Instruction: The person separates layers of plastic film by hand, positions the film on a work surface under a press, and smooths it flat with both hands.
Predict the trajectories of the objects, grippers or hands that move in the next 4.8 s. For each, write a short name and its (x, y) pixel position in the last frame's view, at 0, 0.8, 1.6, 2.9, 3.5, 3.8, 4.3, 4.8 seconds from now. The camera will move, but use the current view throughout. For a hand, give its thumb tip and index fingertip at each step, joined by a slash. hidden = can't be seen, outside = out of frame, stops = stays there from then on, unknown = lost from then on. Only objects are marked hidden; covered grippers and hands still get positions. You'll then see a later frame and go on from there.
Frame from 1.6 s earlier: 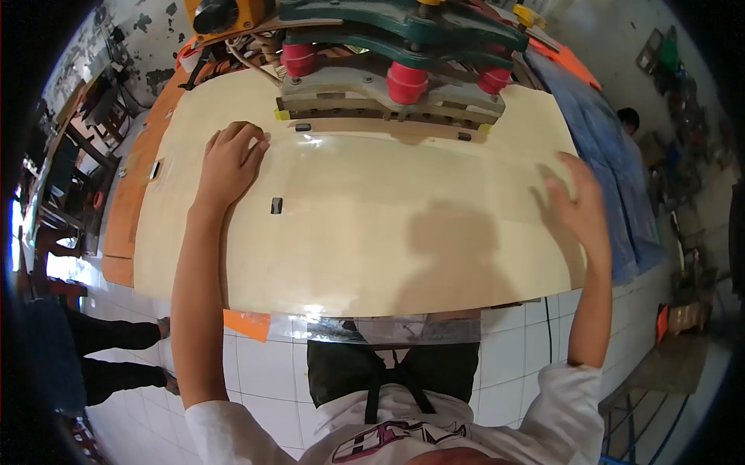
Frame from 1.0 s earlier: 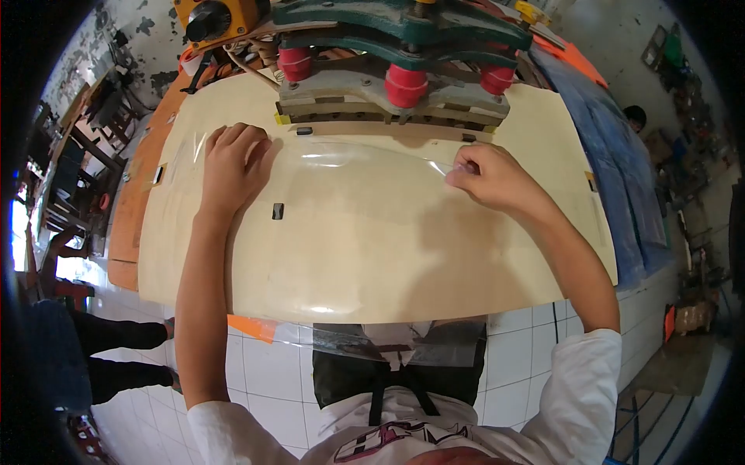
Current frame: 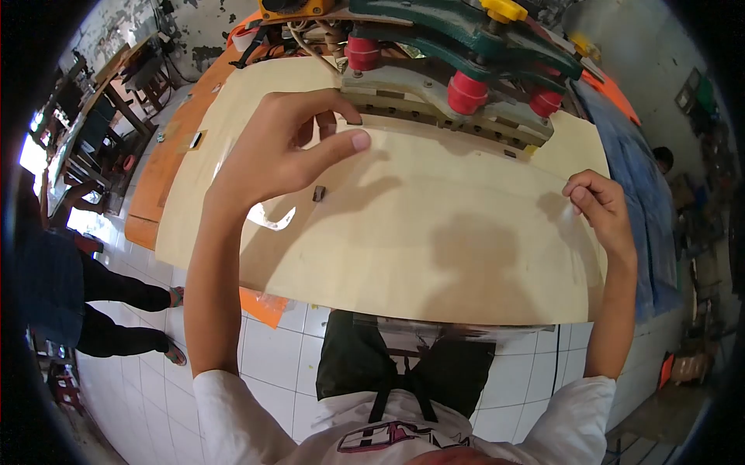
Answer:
clear plastic film sheet: (407, 227) (417, 241) (409, 232) (410, 233) (414, 234) (417, 233) (416, 224) (419, 222)
left hand: (353, 136)/(344, 124) (436, 197)/(421, 195) (411, 198)/(394, 197) (403, 209)/(385, 204) (398, 206)/(373, 200) (396, 200)/(375, 196) (405, 164)/(397, 172) (398, 191)/(397, 177)
right hand: (572, 190)/(567, 196) (480, 191)/(483, 186) (452, 179)/(458, 187) (402, 149)/(416, 172) (411, 163)/(422, 178) (417, 173)/(426, 179) (429, 164)/(432, 171) (433, 162)/(432, 168)

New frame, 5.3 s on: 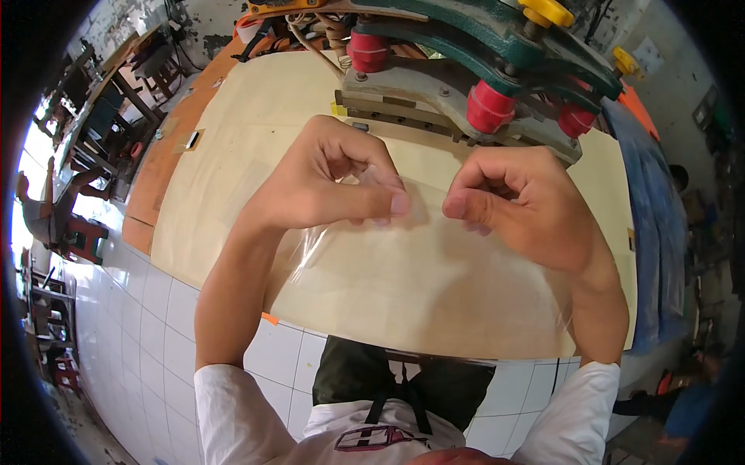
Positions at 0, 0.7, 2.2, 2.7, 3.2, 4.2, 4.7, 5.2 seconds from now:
clear plastic film sheet: (421, 265) (426, 262) (436, 261) (431, 262) (435, 257) (437, 255) (455, 250) (490, 246)
left hand: (396, 209)/(392, 201) (364, 180)/(359, 176) unknown
right hand: (454, 207)/(457, 210) (484, 203)/(493, 201) (499, 182)/(495, 202) (499, 179)/(497, 200) (527, 197)/(530, 194) (535, 202)/(534, 200) (585, 207)/(586, 190) (621, 216)/(618, 187)

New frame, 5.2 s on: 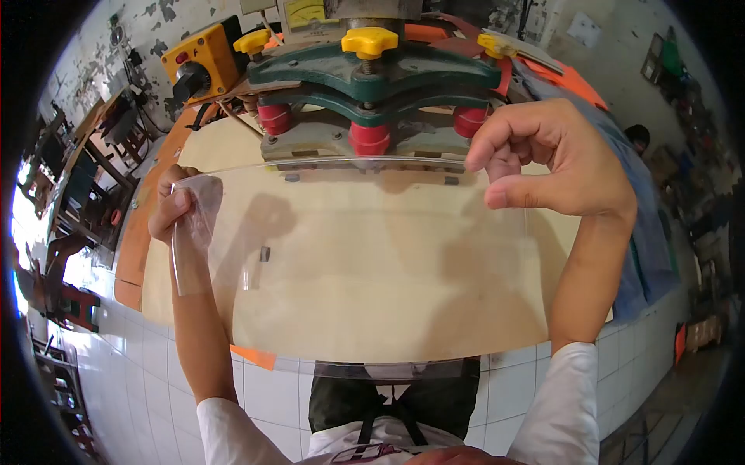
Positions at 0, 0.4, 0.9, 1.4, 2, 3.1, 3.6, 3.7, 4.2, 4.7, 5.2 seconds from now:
clear plastic film sheet: (367, 256) (371, 255) (376, 249) (373, 242) (366, 245) (358, 251) (341, 258) (340, 259) (328, 267) (318, 276) (353, 258)
left hand: (180, 196)/(182, 201) (170, 194)/(169, 199) (167, 191)/(165, 196) (166, 193)/(166, 196) (164, 192)/(164, 196) (166, 188)/(167, 197) (171, 193)/(173, 198) (171, 195)/(175, 200) (168, 216)/(173, 212) (159, 229)/(168, 218) (168, 209)/(176, 208)
right hand: (486, 196)/(478, 170) (505, 197)/(511, 172) (517, 180)/(509, 156) (509, 165)/(494, 139) (498, 166)/(495, 155) (489, 165)/(474, 157) (451, 185)/(447, 169) (441, 189)/(435, 172) (421, 184)/(407, 163) (392, 213)/(388, 200) (482, 162)/(480, 159)

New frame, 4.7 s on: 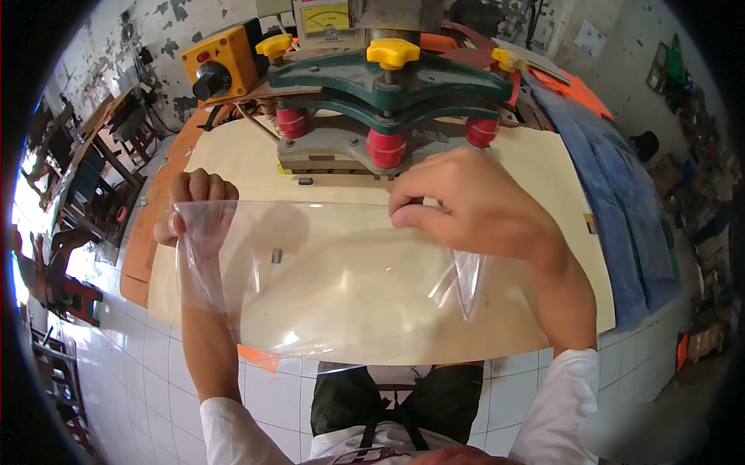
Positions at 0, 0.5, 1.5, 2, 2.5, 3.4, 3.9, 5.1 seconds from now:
clear plastic film sheet: (335, 277) (370, 261) (400, 277) (484, 248) (490, 244) (482, 259) (479, 250) (477, 247)
left hand: (176, 225)/(184, 215) (185, 206)/(191, 205) (351, 215)/(349, 210) (486, 185)/(479, 170) (489, 180)/(484, 169) (490, 182)/(475, 184) (461, 157)/(443, 163) (449, 159)/(434, 158)
right hand: (408, 218)/(404, 205) (495, 172)/(493, 168) (478, 211)/(459, 184) (525, 145)/(518, 153) (535, 155)/(532, 152) (522, 154)/(514, 160) (533, 158)/(534, 166) (554, 154)/(545, 172)

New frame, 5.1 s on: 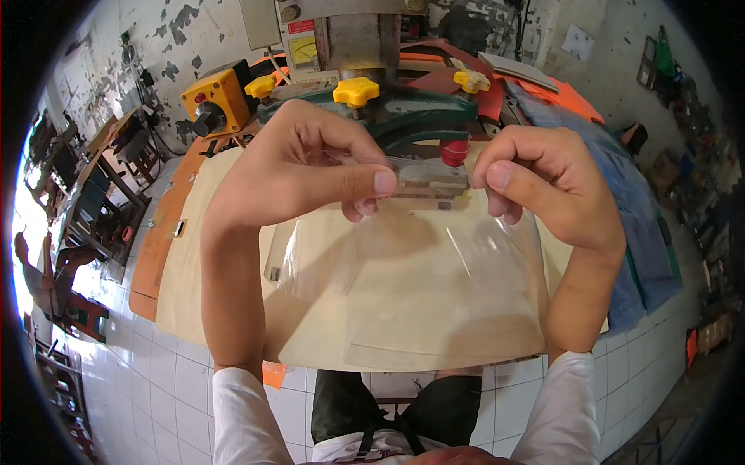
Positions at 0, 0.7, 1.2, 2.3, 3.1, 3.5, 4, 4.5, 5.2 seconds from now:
clear plastic film sheet: (421, 258) (418, 252) (412, 252) (461, 296) (427, 342) (429, 352) (418, 353) (414, 346) (451, 304)
left hand: (390, 186)/(383, 185) (368, 175)/(357, 176) (368, 167)/(359, 177) (375, 373)/(387, 303) (390, 358)/(390, 339) (360, 377)/(378, 361) (342, 364)/(360, 363) (360, 373)/(371, 360) (400, 318)/(392, 295)
right hand: (489, 170)/(486, 188) (489, 162)/(495, 178) (487, 171)/(486, 181) (465, 229)/(456, 228) (465, 297)/(440, 268) (461, 303)/(423, 279) (451, 301)/(413, 284) (413, 289)/(406, 276) (441, 206)/(436, 205)

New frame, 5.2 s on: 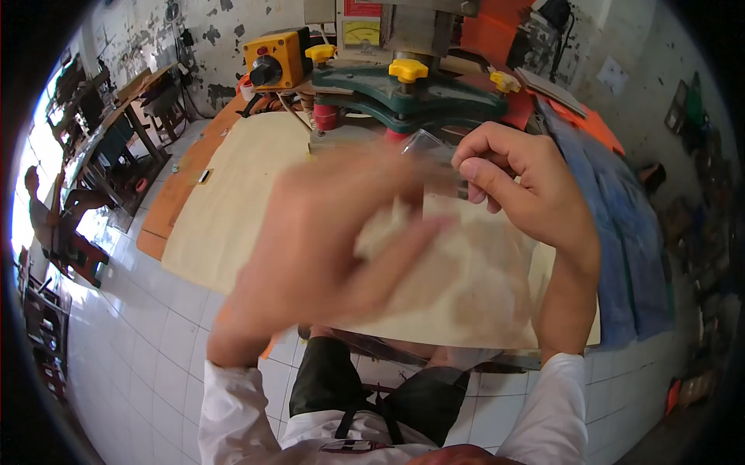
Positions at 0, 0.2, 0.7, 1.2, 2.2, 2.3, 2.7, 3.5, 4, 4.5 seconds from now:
clear plastic film sheet: (466, 256) (436, 256) (413, 234) (404, 226) (413, 234) (414, 234) (413, 233) (405, 225) (401, 216) (403, 210)
left hand: (428, 239)/(426, 214) (449, 147)/(452, 122) (417, 156)/(401, 146) (391, 142)/(380, 137) (424, 157)/(404, 165) (423, 155)/(401, 164) (407, 151)/(386, 159) (384, 135)/(364, 145) (352, 123)/(335, 139) (327, 113)/(314, 127)
right hand: (469, 167)/(465, 168) (470, 171)/(466, 172) (449, 164)/(452, 172) (458, 160)/(461, 169) (460, 163)/(461, 168) (462, 162)/(465, 168) (463, 162)/(470, 170) (472, 159)/(476, 167) (483, 156)/(487, 162) (506, 156)/(511, 162)

